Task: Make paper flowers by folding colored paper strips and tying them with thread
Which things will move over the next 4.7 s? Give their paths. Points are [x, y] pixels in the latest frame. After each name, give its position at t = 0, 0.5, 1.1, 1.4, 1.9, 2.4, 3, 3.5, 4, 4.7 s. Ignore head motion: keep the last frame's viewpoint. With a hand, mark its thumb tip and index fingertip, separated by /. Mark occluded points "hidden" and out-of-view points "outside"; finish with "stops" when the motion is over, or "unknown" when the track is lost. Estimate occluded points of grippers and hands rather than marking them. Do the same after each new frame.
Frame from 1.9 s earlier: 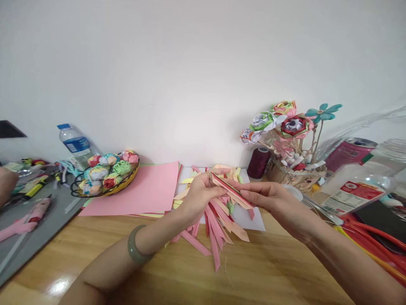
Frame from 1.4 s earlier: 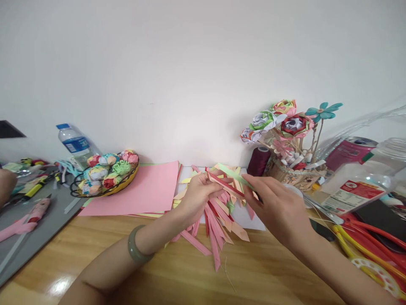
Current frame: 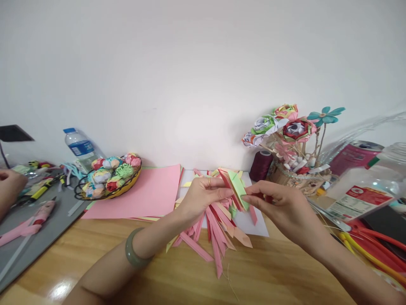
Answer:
stack of multicolored folded paper strips: [234, 189] [239, 195] [239, 196] [238, 197] [236, 194] [232, 198] [227, 189] [235, 190] [234, 195] [233, 199]
left hand: [235, 192]/[239, 185] [241, 201]/[243, 201] [243, 199]/[247, 193] [243, 199]/[244, 195] [241, 199]/[242, 195] [240, 202]/[237, 198] [232, 187]/[230, 189] [233, 196]/[238, 183] [234, 198]/[239, 190] [241, 208]/[243, 196]
right hand: [245, 195]/[245, 203] [245, 201]/[250, 208] [245, 205]/[240, 206] [241, 208]/[241, 219] [243, 205]/[240, 217] [240, 209]/[236, 221] [239, 203]/[227, 197] [253, 191]/[254, 206] [250, 195]/[248, 207] [245, 201]/[254, 220]

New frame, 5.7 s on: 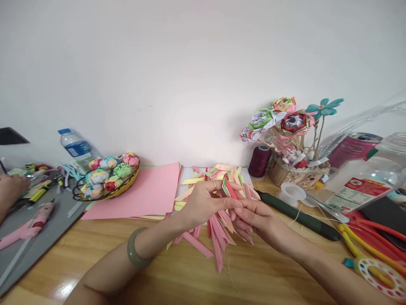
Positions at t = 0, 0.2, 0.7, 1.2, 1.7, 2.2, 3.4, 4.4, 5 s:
stack of multicolored folded paper strips: [231, 193] [227, 190] [231, 193] [234, 189] [236, 192] [235, 190] [231, 188] [273, 243] [290, 249]
left hand: [242, 200]/[243, 193] [238, 195]/[236, 188] [238, 194]/[232, 191] [236, 191]/[229, 183] [234, 190]/[228, 186] [236, 189]/[231, 184] [231, 184]/[232, 182] [256, 236]/[252, 231] [269, 250]/[267, 244]
right hand: [235, 207]/[235, 221] [229, 208]/[228, 220] [235, 196]/[230, 217] [240, 186]/[236, 201] [242, 192]/[237, 206] [242, 190]/[234, 198] [244, 194]/[239, 192] [280, 247]/[275, 251] [283, 224]/[281, 232]

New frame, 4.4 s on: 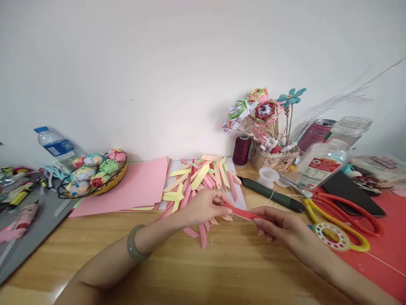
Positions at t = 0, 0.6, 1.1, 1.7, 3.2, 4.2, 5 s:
stack of multicolored folded paper strips: [241, 213] [251, 214] [256, 220] [248, 212] [239, 209] stops
green folded paper strip: [213, 191] [213, 191] [213, 191] [213, 191] [222, 171] [205, 173] [203, 170]
peach folded paper strip: [220, 209] [220, 209] [220, 209] [220, 209] [220, 209] [220, 209] [240, 184]
left hand: [234, 213]/[231, 209] [242, 222]/[243, 219] [215, 182]/[218, 188] [204, 171]/[207, 175] [210, 174]/[212, 182] [214, 175]/[214, 181] [208, 171]/[207, 174]
right hand: [253, 219]/[249, 224] [254, 199]/[254, 207] [263, 214]/[263, 218] [262, 205]/[259, 204] [235, 179]/[241, 187] [215, 186]/[217, 192] [257, 191]/[260, 197]

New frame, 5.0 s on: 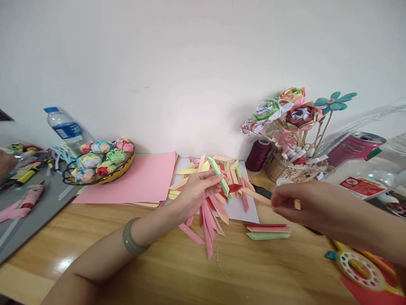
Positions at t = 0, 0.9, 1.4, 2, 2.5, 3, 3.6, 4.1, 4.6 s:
green folded paper strip: [219, 175] [222, 179] stops
peach folded paper strip: [257, 196] [226, 179] [225, 178] [236, 177] [230, 181] [227, 182] stops
left hand: [224, 177]/[222, 180] [232, 185]/[232, 191] [232, 185]/[232, 192] [226, 182]/[229, 184] [228, 185]/[224, 188] [224, 180]/[217, 182] [225, 184]/[219, 184] [231, 184]/[228, 189] [228, 180]/[227, 188]
right hand: [278, 207]/[281, 214] [232, 193]/[230, 198] [231, 195]/[230, 200] [242, 185]/[243, 190] [245, 192]/[245, 196] [234, 192]/[235, 196] [227, 196]/[229, 195] [228, 198]/[235, 196] [231, 194]/[233, 190]

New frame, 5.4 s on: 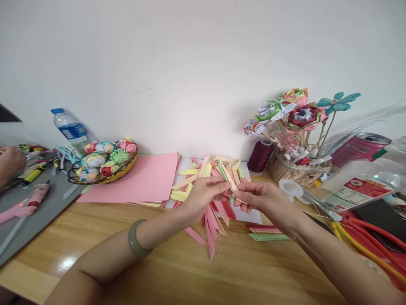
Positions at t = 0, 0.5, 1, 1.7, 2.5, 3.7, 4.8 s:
peach folded paper strip: [231, 180] [225, 178] [222, 175] [220, 173] [221, 172] [219, 175] [230, 182]
pink folded paper strip: [211, 239] [211, 239] [211, 239] [210, 240] [238, 180] [224, 177] [232, 184]
left hand: [233, 182]/[233, 190] [230, 183]/[226, 185] [222, 173]/[218, 176] [220, 171]/[216, 173] [221, 172]/[219, 173] [225, 178]/[222, 180] [230, 181]/[227, 183]
right hand: [233, 193]/[233, 198] [229, 191]/[229, 197] [232, 214]/[230, 208] [217, 219]/[219, 226] [243, 179]/[248, 190] [235, 189]/[229, 188] [233, 190]/[232, 187]

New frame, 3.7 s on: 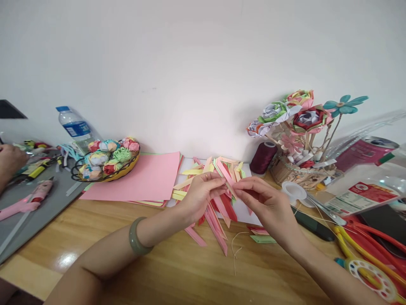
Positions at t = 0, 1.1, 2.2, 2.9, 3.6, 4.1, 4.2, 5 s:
green folded paper strip: [224, 180] [230, 183] [230, 187] [223, 174] [230, 182] [230, 186] [230, 186] [233, 190]
peach folded paper strip: [223, 176] [233, 184] [242, 225] stops
pink folded paper strip: [228, 178] [235, 185] [252, 257] stops
red folded paper strip: [229, 208] [229, 208] hidden [236, 205] [234, 180] [234, 186] [235, 186] [237, 189]
left hand: [228, 180]/[224, 182] [233, 182]/[230, 184] [231, 186]/[227, 190] [222, 172]/[219, 176] [230, 181]/[226, 185] [232, 188]/[227, 190] [233, 188]/[229, 190] [230, 188]/[226, 192]
right hand: [238, 190]/[232, 189] [236, 191]/[234, 188] [246, 221]/[245, 223] [248, 216]/[244, 215] [237, 197]/[233, 190] [233, 205]/[238, 215] [233, 207]/[242, 218] [239, 210]/[244, 222]

